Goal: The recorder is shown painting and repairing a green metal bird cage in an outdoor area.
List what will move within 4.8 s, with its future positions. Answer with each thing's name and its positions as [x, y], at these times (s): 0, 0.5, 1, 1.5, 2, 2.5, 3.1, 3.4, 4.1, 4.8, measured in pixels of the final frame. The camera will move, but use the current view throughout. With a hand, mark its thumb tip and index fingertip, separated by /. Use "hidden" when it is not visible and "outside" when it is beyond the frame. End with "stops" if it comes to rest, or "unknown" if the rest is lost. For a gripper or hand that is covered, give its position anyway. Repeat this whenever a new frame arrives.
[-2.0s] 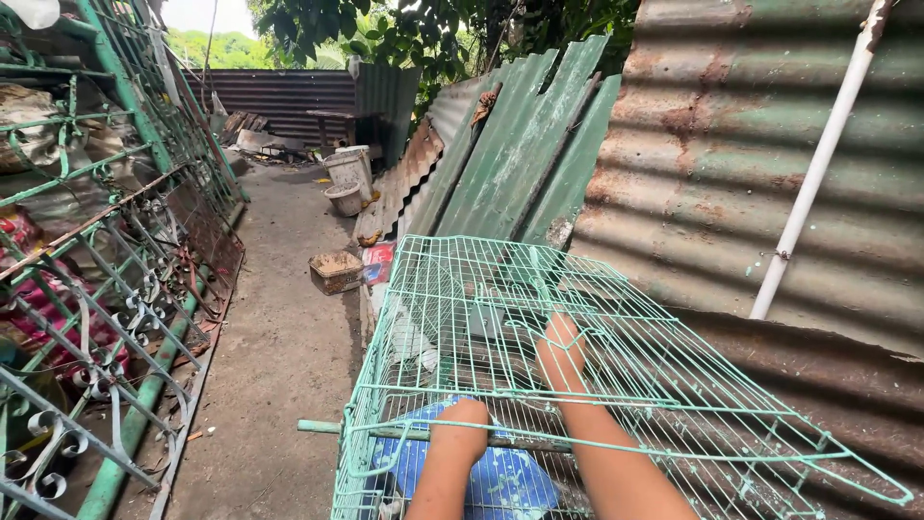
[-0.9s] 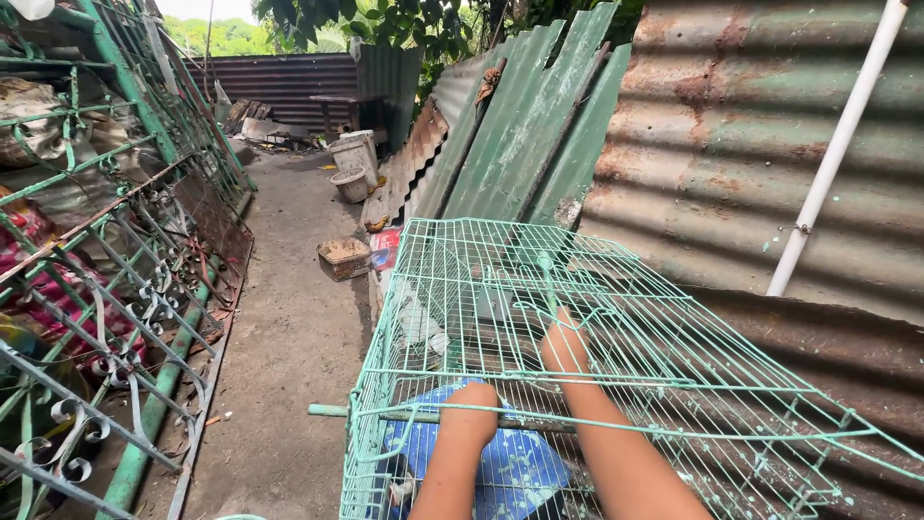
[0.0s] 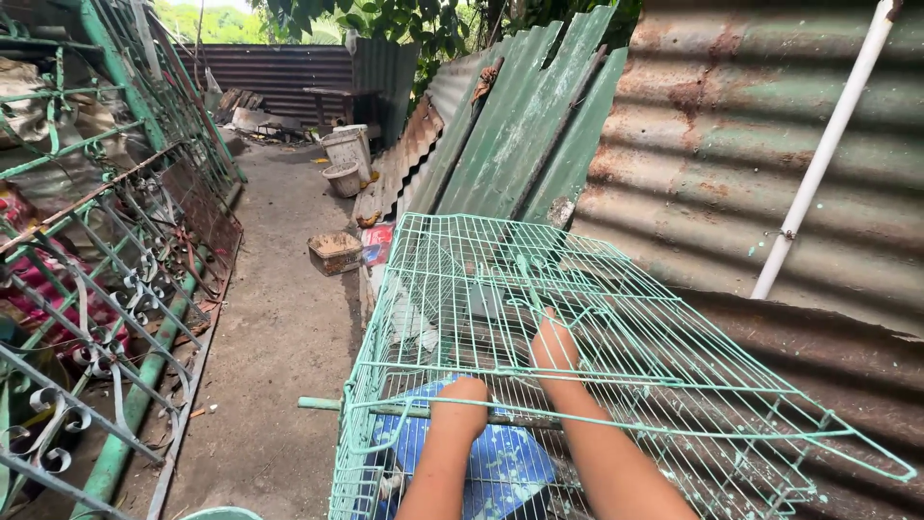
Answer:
small paintbrush coated in green paint: [530, 287] [541, 303] [554, 304] [521, 308] [553, 318] [491, 285] [499, 253] [497, 272] [499, 290] [485, 274]
left hand: [473, 404]/[476, 405] [472, 406]/[476, 406] [475, 404]/[477, 405] [474, 409]/[479, 409] [476, 407]/[482, 407] [477, 402]/[480, 403] [479, 408]/[480, 408] [478, 403]/[479, 405] [486, 399]/[481, 397] [475, 384]/[491, 357]
right hand: [547, 314]/[542, 330] [553, 337]/[555, 333] [560, 346]/[563, 342] [542, 336]/[543, 332] [559, 353]/[564, 347] [511, 318]/[509, 311] [521, 294]/[518, 282] [518, 309]/[516, 297] [528, 311]/[523, 308] [515, 311]/[510, 289]

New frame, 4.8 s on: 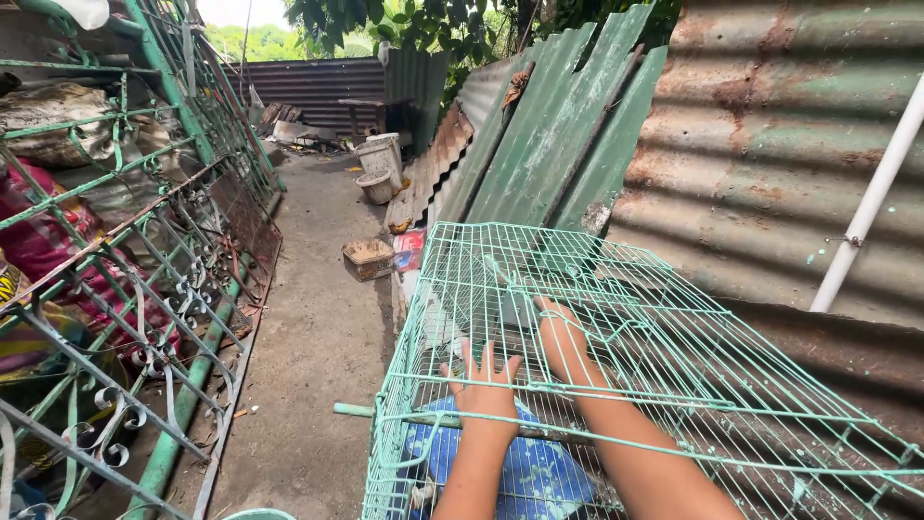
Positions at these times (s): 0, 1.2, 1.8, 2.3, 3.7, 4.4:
small paintbrush coated in green paint: [513, 282] [591, 283] [517, 290] [500, 284] [506, 289] [512, 286]
left hand: [503, 395]/[519, 367] [499, 416]/[504, 338] [500, 414]/[505, 338] [496, 405]/[494, 333] [492, 402]/[476, 339] [497, 405]/[478, 338]
right hand: [544, 319]/[539, 296] [603, 320]/[605, 303] [544, 323]/[540, 310] [541, 323]/[526, 301] [536, 315]/[522, 303] [535, 317]/[522, 301]

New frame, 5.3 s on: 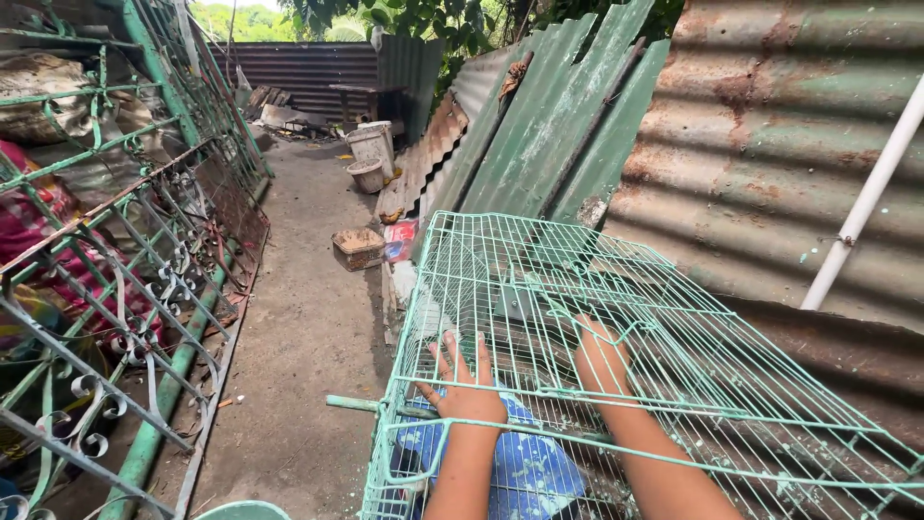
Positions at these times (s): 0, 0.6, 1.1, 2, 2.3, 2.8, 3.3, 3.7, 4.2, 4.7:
small paintbrush coated in green paint: [557, 305] [561, 294] [569, 278] [535, 275] [532, 272] [533, 280] [525, 275] [534, 256] [501, 267] [476, 277]
left hand: [484, 398]/[475, 333] [494, 406]/[478, 334] [490, 410]/[478, 335] [490, 404]/[481, 335] [489, 401]/[478, 336] [499, 406]/[480, 328] [488, 414]/[480, 329] [496, 420]/[479, 330] [487, 409]/[475, 331] [485, 403]/[476, 326]
right hand: [584, 321]/[580, 330] [586, 315]/[583, 326] [587, 314]/[581, 302] [565, 312]/[557, 294] [554, 315]/[552, 295] [553, 324]/[550, 311] [552, 313]/[545, 294] [558, 300]/[555, 279] [536, 311]/[529, 281] [516, 312]/[504, 288]

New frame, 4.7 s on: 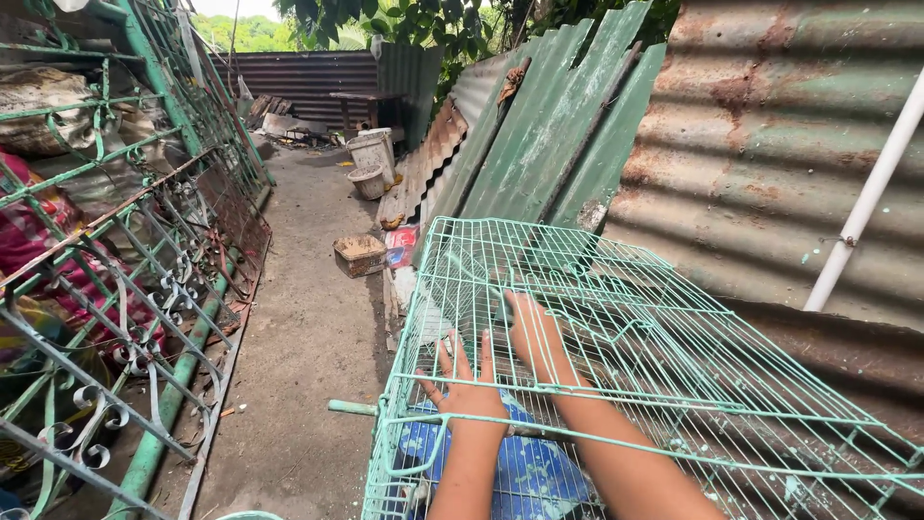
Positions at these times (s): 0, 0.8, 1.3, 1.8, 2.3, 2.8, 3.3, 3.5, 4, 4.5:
small paintbrush coated in green paint: [481, 280] [607, 300] [608, 298] [604, 288] [597, 341] [596, 337] [567, 307] [544, 301] [576, 310] [493, 300]
green wire bird cage: [589, 373] [585, 384] [580, 389] [574, 388] [573, 387] [576, 384] [587, 382] [589, 382] [588, 378] [592, 370]
left hand: [490, 408]/[481, 330] [495, 418]/[477, 340] [496, 416]/[478, 342] [500, 430]/[479, 342] [497, 425]/[480, 340] [497, 425]/[478, 337] [497, 424]/[479, 338] [499, 418]/[480, 338] [496, 422]/[478, 342] [498, 406]/[471, 339]
right hand: [521, 315]/[509, 291] [610, 347]/[615, 322] [610, 342]/[613, 325] [604, 327]/[606, 317] [595, 383]/[597, 374] [599, 379]/[601, 375] [583, 345]/[582, 331] [556, 337]/[557, 327] [580, 348]/[583, 338] [523, 324]/[516, 309]

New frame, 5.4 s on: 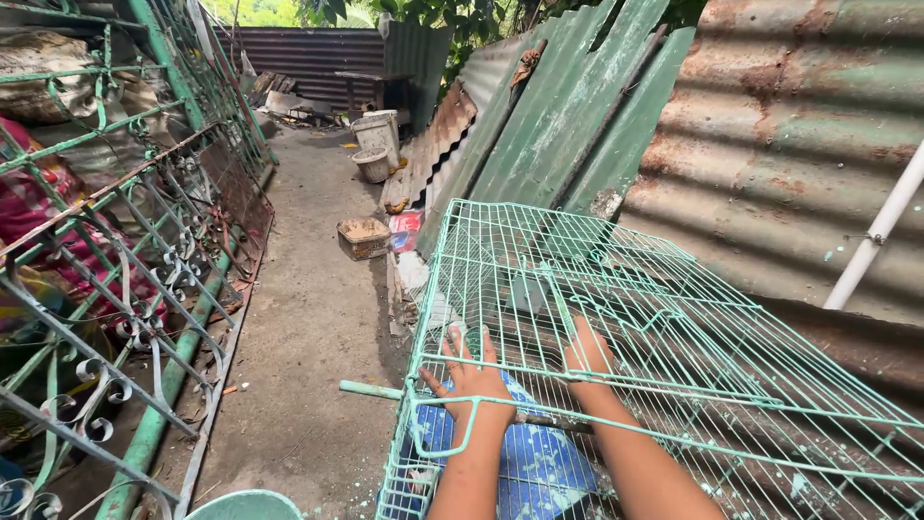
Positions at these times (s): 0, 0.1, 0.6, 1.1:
small paintbrush coated in green paint: [559, 300] [544, 292] [590, 312] [604, 325]
green wire bird cage: [606, 361] [604, 363] [594, 366] [589, 372]
right hand: [576, 337]/[573, 329] [566, 337]/[561, 317] [601, 348]/[605, 332] [603, 374]/[610, 359]

